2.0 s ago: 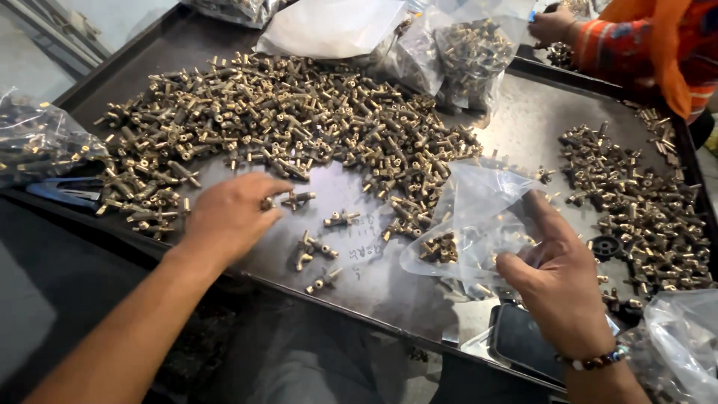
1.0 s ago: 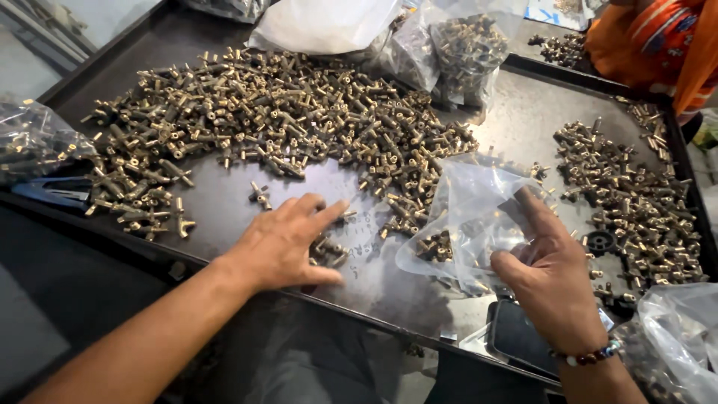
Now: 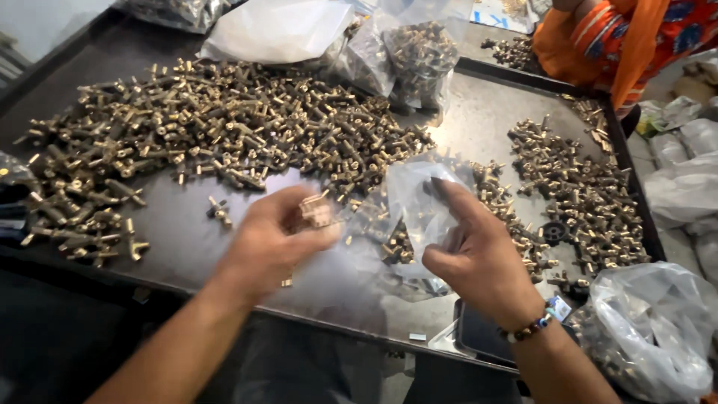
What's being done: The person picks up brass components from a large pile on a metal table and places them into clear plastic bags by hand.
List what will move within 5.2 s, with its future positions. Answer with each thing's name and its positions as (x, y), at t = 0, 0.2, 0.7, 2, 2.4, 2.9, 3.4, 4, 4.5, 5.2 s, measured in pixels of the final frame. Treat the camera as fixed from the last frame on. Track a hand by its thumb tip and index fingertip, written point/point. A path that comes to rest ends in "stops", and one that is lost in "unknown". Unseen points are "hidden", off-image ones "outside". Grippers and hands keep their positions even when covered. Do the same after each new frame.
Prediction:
clear plastic bag: (420, 213) (440, 218) (425, 222) (421, 225) (419, 225) (417, 223) (413, 226) (412, 230) (410, 230) (413, 221)
handful of brass fittings: (315, 212) (415, 195) hidden hidden hidden hidden hidden hidden hidden hidden
handful of brass fittings: hidden hidden hidden (244, 241) (243, 238) (250, 252) (247, 261) (273, 253) (221, 229) (255, 250)
left hand: (340, 235)/(331, 228) (425, 216)/(417, 199) (489, 356)/(524, 333) (213, 240)/(203, 210) (222, 254)/(220, 222) (223, 242)/(239, 224) (234, 235)/(254, 221) (304, 286)/(284, 238) (251, 238)/(243, 229) (284, 270)/(282, 254)
right hand: (432, 252)/(437, 183) (433, 253)/(439, 180) (460, 244)/(471, 178) (448, 253)/(461, 193) (444, 256)/(455, 193) (444, 257)/(449, 194) (440, 256)/(450, 194) (437, 258)/(447, 196) (437, 259)/(446, 195) (441, 253)/(452, 179)

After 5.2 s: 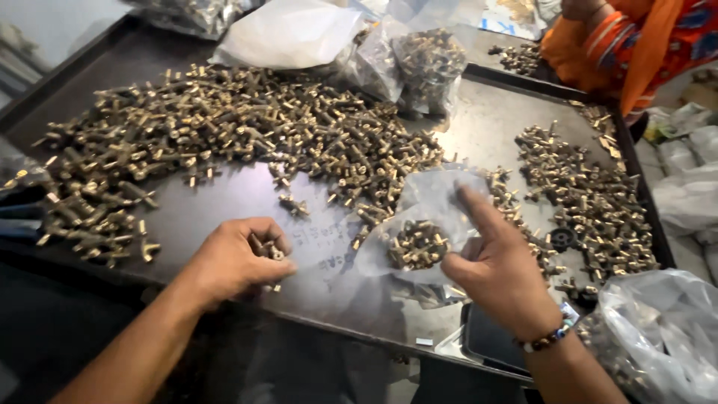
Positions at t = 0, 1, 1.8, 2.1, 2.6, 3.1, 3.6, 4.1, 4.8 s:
clear plastic bag: (424, 227) (437, 202) (423, 244) stops
handful of brass fittings: hidden hidden (288, 210) (245, 212) (235, 210) (257, 205) (240, 263) (243, 256) (263, 248)
left hand: (297, 272)/(294, 256) (369, 225)/(362, 222) (298, 228)/(301, 189) (240, 224)/(247, 198) (244, 216)/(212, 186) (263, 227)/(270, 190) (230, 276)/(229, 252) (243, 288)/(241, 247) (280, 262)/(268, 231)
right hand: (452, 258)/(464, 186) (476, 231)/(493, 144) (435, 290)/(474, 237) (433, 291)/(476, 241) (427, 291)/(470, 243) stops

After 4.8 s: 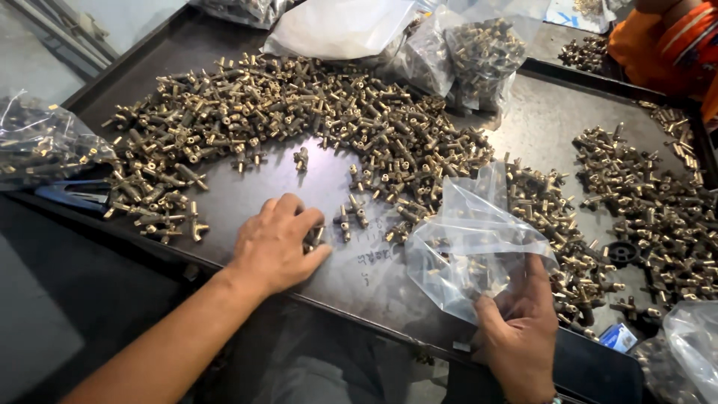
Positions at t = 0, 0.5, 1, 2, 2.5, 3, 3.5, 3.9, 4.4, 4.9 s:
clear plastic bag: (473, 245) (463, 240) (460, 237) (495, 227) (490, 226) (488, 231) (471, 235) stops
handful of brass fittings: (313, 236) (301, 249) (257, 211) hidden hidden hidden hidden hidden hidden hidden
handful of brass fittings: hidden hidden hidden hidden hidden hidden (316, 235) (315, 233) (330, 245) (341, 242)
left hand: (328, 251)/(318, 219) (309, 262)/(302, 231) (285, 199)/(275, 197) (486, 239)/(485, 194) (364, 150)/(355, 132) (389, 216)/(376, 172) (272, 202)/(271, 183) (298, 225)/(304, 202) (346, 290)/(351, 223) (335, 280)/(357, 232)
right hand: (481, 299)/(529, 249) (491, 281)/(510, 205) (484, 268)/(505, 192) (509, 245)/(511, 177) (542, 247)/(580, 167) (529, 263)/(558, 195) (512, 265)/(531, 199) (514, 267)/(532, 202) (516, 269)/(545, 200) (506, 270)/(533, 196)

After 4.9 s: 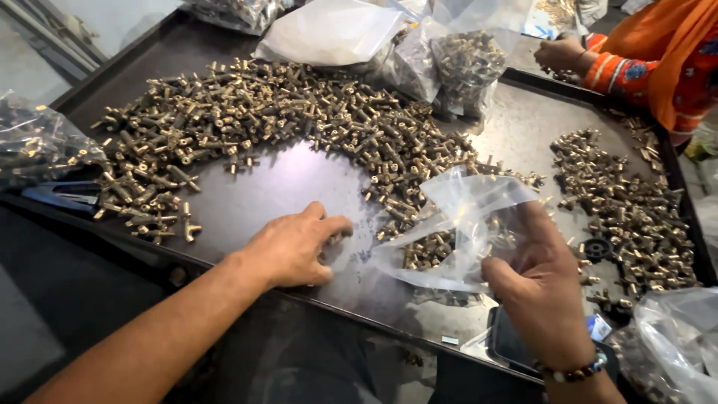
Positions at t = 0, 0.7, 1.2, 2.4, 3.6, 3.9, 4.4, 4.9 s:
clear plastic bag: (454, 232) (452, 226) (453, 227) (440, 248) (439, 245) (443, 246) (434, 244) (432, 242)
handful of brass fittings: (333, 240) (348, 209) (433, 237) hidden hidden hidden hidden hidden
handful of brass fittings: hidden hidden hidden (279, 248) (290, 251) (290, 249) (313, 243) (318, 248)
left hand: (328, 277)/(348, 231) (365, 239)/(378, 184) (421, 232)/(453, 214) (231, 250)/(232, 217) (227, 207)/(212, 199) (270, 252)/(255, 244) (321, 278)/(324, 219) (316, 259)/(319, 237)
right hand: (489, 261)/(510, 192) (475, 256)/(489, 180) (473, 256)/(476, 188) (438, 292)/(483, 236) (437, 292)/(482, 238) (439, 292)/(483, 238) (458, 287)/(485, 225) (460, 283)/(477, 217)

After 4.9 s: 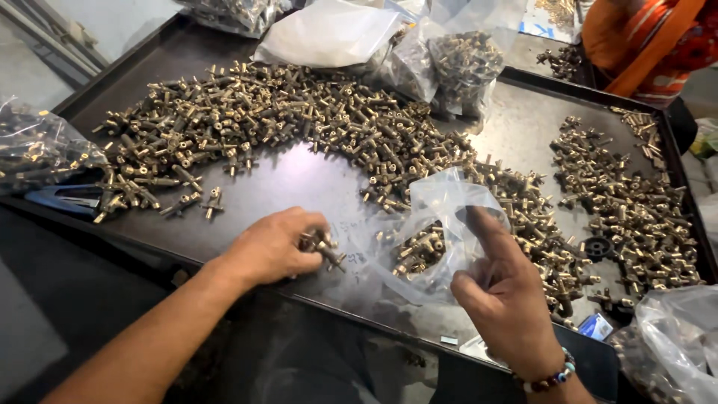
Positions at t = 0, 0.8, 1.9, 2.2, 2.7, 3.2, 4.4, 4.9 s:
clear plastic bag: (432, 238) (434, 236) (451, 236) (429, 250) (432, 250) (431, 250) (431, 251) (409, 248)
handful of brass fittings: (320, 246) (359, 259) hidden hidden hidden hidden hidden hidden
handful of brass fittings: hidden hidden hidden (185, 191) (283, 238) (283, 238) (286, 232) (305, 239)
left hand: (317, 257)/(320, 235) (359, 268)/(365, 244) (344, 224)/(338, 205) (218, 202)/(187, 160) (240, 260)/(241, 201) (233, 223)/(235, 195) (300, 259)/(293, 192) (315, 245)/(309, 230)
right hand: (460, 278)/(476, 213) (456, 270)/(472, 203) (470, 263)/(496, 194) (439, 289)/(471, 228) (439, 292)/(476, 235) (438, 292)/(477, 235) (440, 292)/(481, 231) (424, 278)/(436, 205)

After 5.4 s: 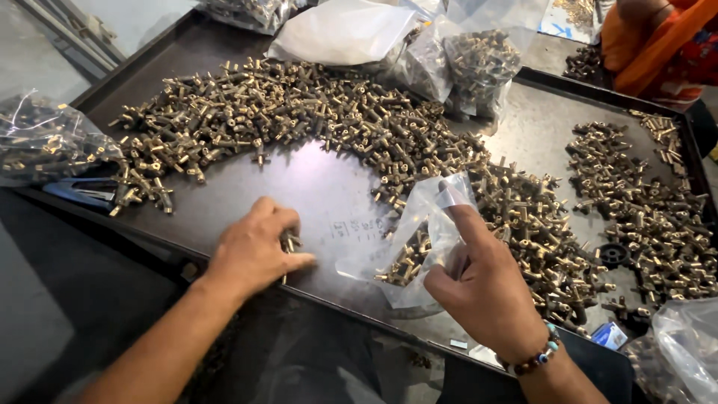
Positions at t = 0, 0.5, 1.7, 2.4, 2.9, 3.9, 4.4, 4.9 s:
clear plastic bag: (415, 245) (425, 244) (435, 241) (426, 247) (427, 249) (430, 250) (425, 247) (407, 246)
handful of brass fittings: (289, 242) (296, 229) hidden hidden hidden hidden hidden hidden
handful of brass fittings: hidden hidden hidden (268, 213) (270, 223) (277, 226) (296, 238) (308, 204)
left hand: (311, 252)/(293, 230) (326, 241)/(323, 227) (289, 149)/(274, 108) (251, 218)/(256, 176) (252, 211)/(275, 181) (260, 226)/(276, 194) (299, 275)/(324, 222) (325, 215)/(321, 207)
right hand: (433, 271)/(443, 199) (439, 270)/(447, 198) (452, 289)/(488, 230) (443, 294)/(477, 236) (442, 295)/(479, 239) (446, 301)/(481, 242) (445, 294)/(477, 231) (433, 279)/(446, 218)

